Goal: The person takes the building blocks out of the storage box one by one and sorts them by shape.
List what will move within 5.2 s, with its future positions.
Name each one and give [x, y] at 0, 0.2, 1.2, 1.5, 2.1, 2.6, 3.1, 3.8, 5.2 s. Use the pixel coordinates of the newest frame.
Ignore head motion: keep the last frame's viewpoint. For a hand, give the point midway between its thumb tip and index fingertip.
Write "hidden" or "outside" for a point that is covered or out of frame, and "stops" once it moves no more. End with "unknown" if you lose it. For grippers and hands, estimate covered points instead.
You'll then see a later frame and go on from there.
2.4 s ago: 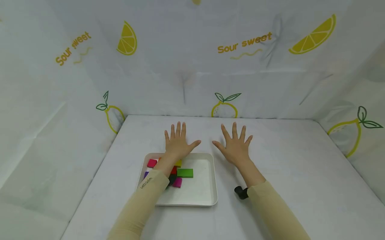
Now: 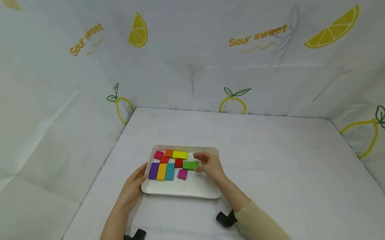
green rectangular block: [191, 165] [191, 165] [191, 166] [191, 165] [191, 165] [215, 138] [225, 139] [223, 134] [224, 135]
right hand: [198, 163] [198, 164] [198, 166] [198, 166] [199, 164] [223, 139] [234, 139] [230, 134] [231, 135]

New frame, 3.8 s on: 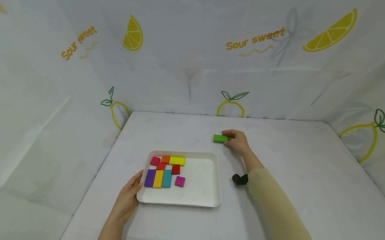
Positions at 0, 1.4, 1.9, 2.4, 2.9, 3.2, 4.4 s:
right hand: [228, 138] [229, 139] [230, 133] [187, 153] [185, 161] stops

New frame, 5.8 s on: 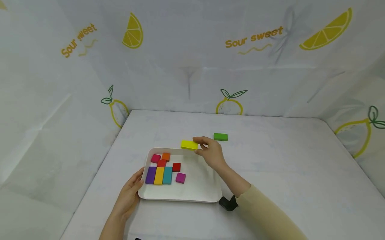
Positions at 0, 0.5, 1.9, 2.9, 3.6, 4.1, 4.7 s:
bright yellow rectangular block: [189, 145] [223, 130] [236, 138] stops
right hand: [198, 145] [232, 131] [245, 137] [244, 137] [244, 136] [232, 131] [187, 154]

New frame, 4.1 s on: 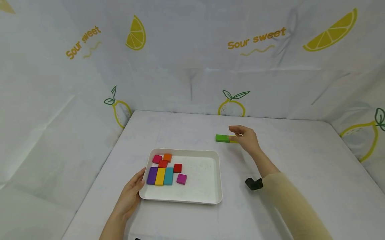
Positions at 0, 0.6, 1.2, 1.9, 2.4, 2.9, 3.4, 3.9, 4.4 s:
teal rectangular block: [168, 176] [168, 176] [168, 176] [169, 176] [169, 176] [169, 176] [169, 176] [169, 175] [181, 157]
right hand: [234, 133] [188, 155] [170, 172] [169, 175] [169, 177] [169, 178] [170, 177] [169, 174] [183, 156]

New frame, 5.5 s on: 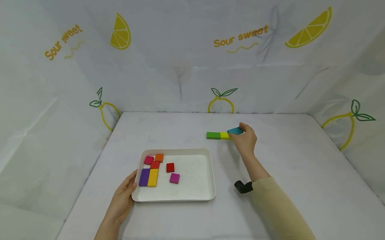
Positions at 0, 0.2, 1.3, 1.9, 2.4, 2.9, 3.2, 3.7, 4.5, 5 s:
teal rectangular block: [235, 131] [239, 133] [242, 135] stops
right hand: [240, 129] [245, 130] [249, 134] [248, 134] [248, 134] [248, 133] [246, 130] [215, 129] [159, 170] [154, 178]

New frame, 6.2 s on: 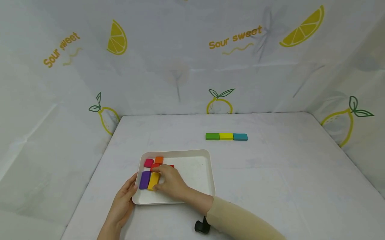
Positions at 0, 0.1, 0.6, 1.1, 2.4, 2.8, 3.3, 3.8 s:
golden yellow rectangular block: [153, 181] [153, 181] [153, 181] [154, 181] [181, 147] [208, 133] [240, 127] [254, 132]
right hand: [156, 180] [156, 179] [156, 180] [157, 182] [185, 147] [213, 133] [247, 126] [261, 130]

